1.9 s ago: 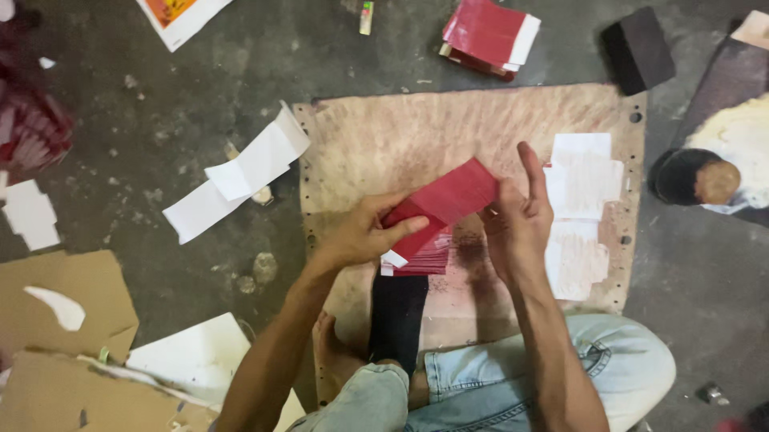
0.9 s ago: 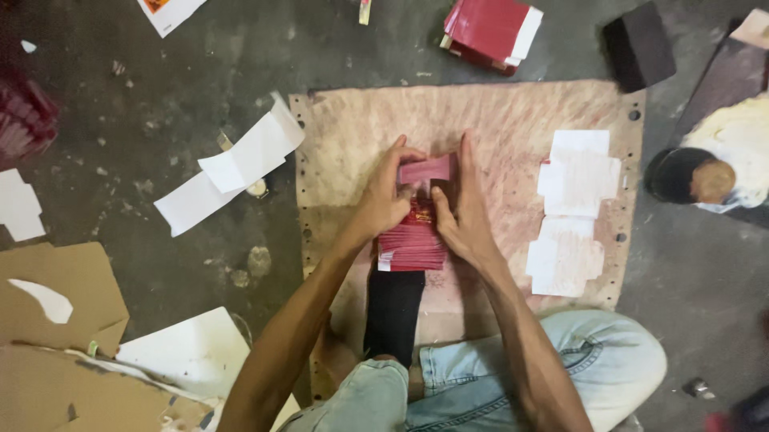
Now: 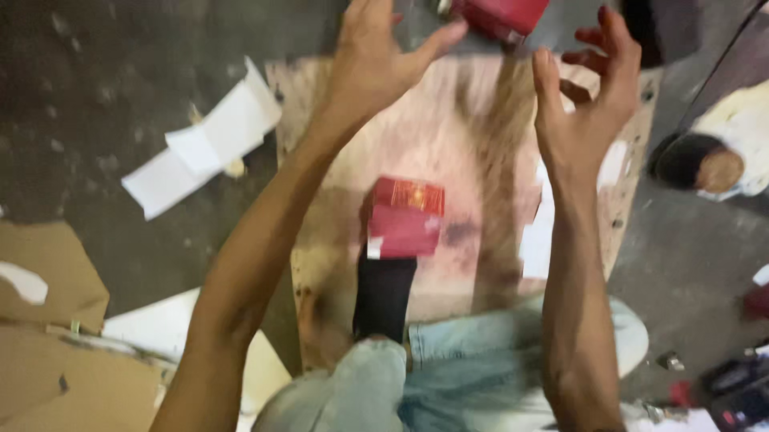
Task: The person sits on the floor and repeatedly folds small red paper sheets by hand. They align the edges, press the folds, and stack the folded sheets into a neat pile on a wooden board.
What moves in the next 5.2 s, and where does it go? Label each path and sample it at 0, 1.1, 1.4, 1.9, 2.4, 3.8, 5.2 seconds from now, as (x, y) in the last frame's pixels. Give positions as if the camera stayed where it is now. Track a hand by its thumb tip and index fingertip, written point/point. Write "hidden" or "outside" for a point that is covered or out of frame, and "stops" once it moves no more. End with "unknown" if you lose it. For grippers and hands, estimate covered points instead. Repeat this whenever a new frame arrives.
bundle of red paper sheets: (408, 206) (406, 194) (407, 181) (408, 178) (407, 182) (408, 187) (430, 153)
right hand: (533, 60)/(582, 17) (428, 242)/(437, 217) (423, 245)/(436, 203) (419, 233)/(434, 195) (409, 233)/(424, 200) (407, 230)/(418, 195) (442, 171)/(488, 106)

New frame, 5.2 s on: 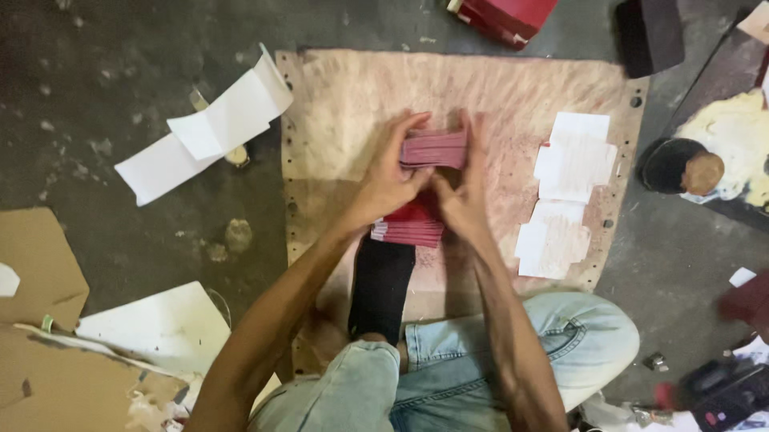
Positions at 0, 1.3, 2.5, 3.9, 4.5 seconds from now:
bundle of red paper sheets: (434, 150) (402, 140) (425, 142) (440, 140) (495, 79)
left hand: (429, 159)/(426, 110) (401, 149)/(396, 119) (420, 148)/(419, 125) (411, 157)/(424, 126) (483, 95)/(465, 32)
right hand: (442, 170)/(490, 108) (387, 198)/(431, 131) (443, 161)/(458, 124) (446, 154)/(485, 102) (503, 114)/(515, 68)

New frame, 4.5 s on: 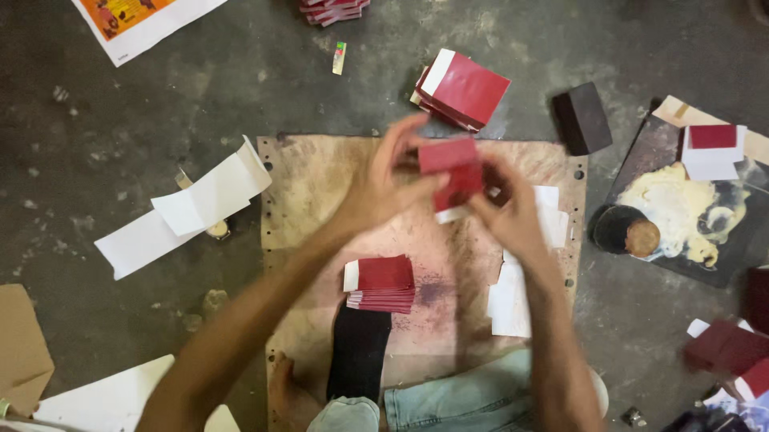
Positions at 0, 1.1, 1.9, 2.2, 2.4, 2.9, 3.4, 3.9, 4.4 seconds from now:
bundle of red paper sheets: (451, 175) (473, 123) stops
stack of red paper sheets: (381, 282) (379, 285) (393, 265) (395, 267) (403, 268) (402, 275) (375, 299) (395, 283) (381, 290)
left hand: (444, 180)/(427, 125) (377, 294)/(374, 231) (386, 287)/(372, 235) (384, 274)/(386, 245) (391, 275)/(392, 253) (389, 277)/(400, 265) (383, 270)/(395, 263) (386, 282)/(392, 275) (384, 294)/(389, 282)
right hand: (466, 190)/(472, 151) (400, 319)/(424, 257) (413, 273)/(421, 238) (402, 274)/(429, 226) (415, 266)/(432, 233) (406, 272)/(440, 227) (397, 276)/(403, 251) (405, 269)/(417, 243) (411, 264)/(407, 244)

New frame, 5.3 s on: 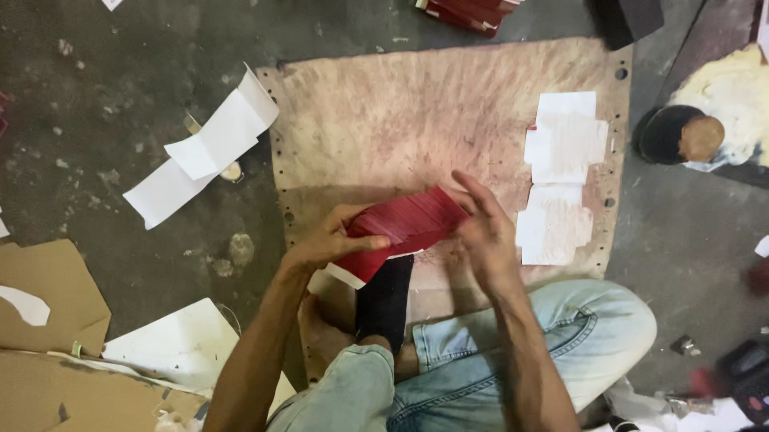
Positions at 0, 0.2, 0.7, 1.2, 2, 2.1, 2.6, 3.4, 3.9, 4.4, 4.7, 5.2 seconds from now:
stack of red paper sheets: (396, 230) (381, 251) (383, 237) (332, 182) (321, 169) stops
thin bunch of glossy red sheets: hidden (425, 234) (433, 220) (437, 182) (439, 185) (447, 182) stops
single red sheet with white flap: hidden hidden hidden hidden hidden (430, 197) (424, 219) (427, 209) (417, 211) (401, 225) (402, 234) (410, 223)
left hand: (383, 248)/(396, 222) (375, 265)/(390, 241) (377, 235)/(389, 210) (336, 168)/(341, 161) (407, 208)/(401, 174) (401, 215)/(396, 175) (396, 227)/(394, 184) (412, 228)/(405, 206) (403, 224)/(406, 206) (399, 226)/(400, 209) (401, 225)/(401, 210) (410, 238)/(415, 205)
right hand: (461, 221)/(450, 184) (435, 236)/(434, 205) (445, 220)/(445, 199) (405, 207)/(433, 174) (422, 220)/(446, 177) (439, 216)/(459, 168) (431, 220)/(437, 180) (444, 217)/(451, 188) (429, 228)/(435, 199) (420, 230)/(423, 218) (420, 231)/(423, 222) (432, 224)/(433, 212)

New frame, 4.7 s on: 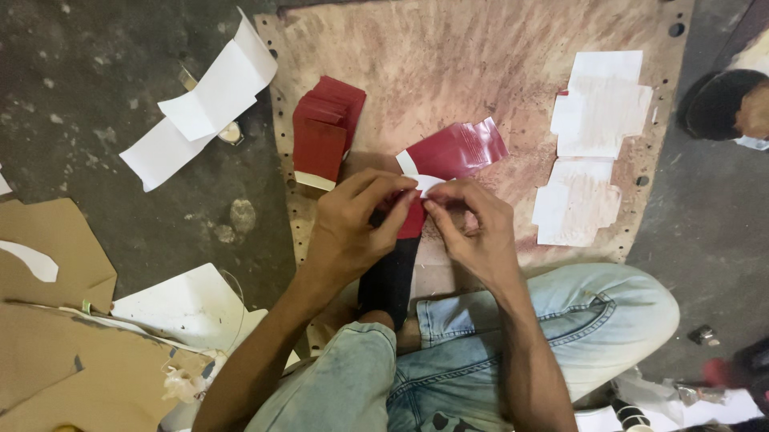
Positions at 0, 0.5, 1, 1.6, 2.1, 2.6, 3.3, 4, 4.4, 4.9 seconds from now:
single red sheet with white flap: (410, 206) (420, 195) (413, 194) (419, 199) (424, 197) (437, 202) (455, 229) (459, 212) (459, 212) (447, 228)
left hand: (409, 197)/(410, 181) (418, 211)/(425, 176) (411, 213)/(423, 180) (410, 216)/(417, 189) (416, 213)/(423, 192) (422, 222)/(440, 206) (427, 246)/(450, 228) (435, 232)/(445, 214) (435, 234)/(445, 212) (440, 238)/(440, 186)
right hand: (430, 205)/(434, 194) (443, 196)/(445, 184) (442, 203)/(444, 192) (564, 203)/(590, 173) outside (460, 227)/(476, 199) (459, 234)/(468, 226) (448, 241)/(462, 223) (456, 241)/(464, 228) (468, 224)/(527, 168)

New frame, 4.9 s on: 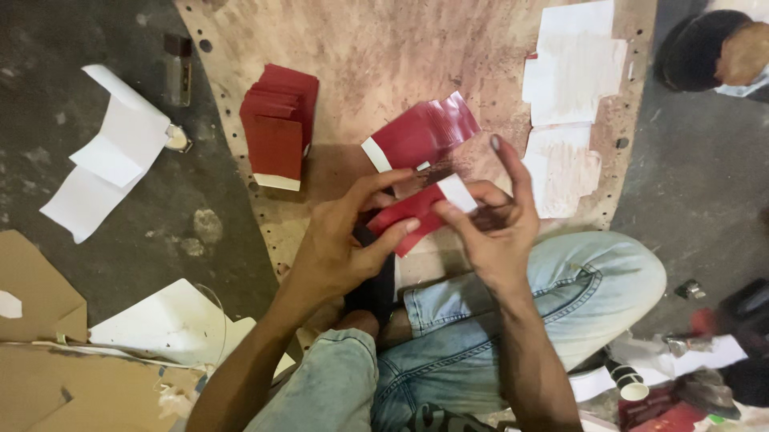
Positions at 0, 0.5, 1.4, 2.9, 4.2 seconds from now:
stack of red paper sheets: (278, 126) (278, 126) (278, 126) (397, 139) (385, 148)
single red sheet with white flap: (419, 215) (415, 209) (394, 168) hidden hidden
left hand: (412, 228)/(405, 173) (413, 214)/(405, 178) (390, 181)/(363, 152) (380, 169)/(382, 126) (367, 160)/(369, 139)
right hand: (443, 207)/(499, 140) (663, 155)/(721, 123) (422, 185)/(463, 132) (399, 185)/(444, 128) (411, 148)/(455, 96)

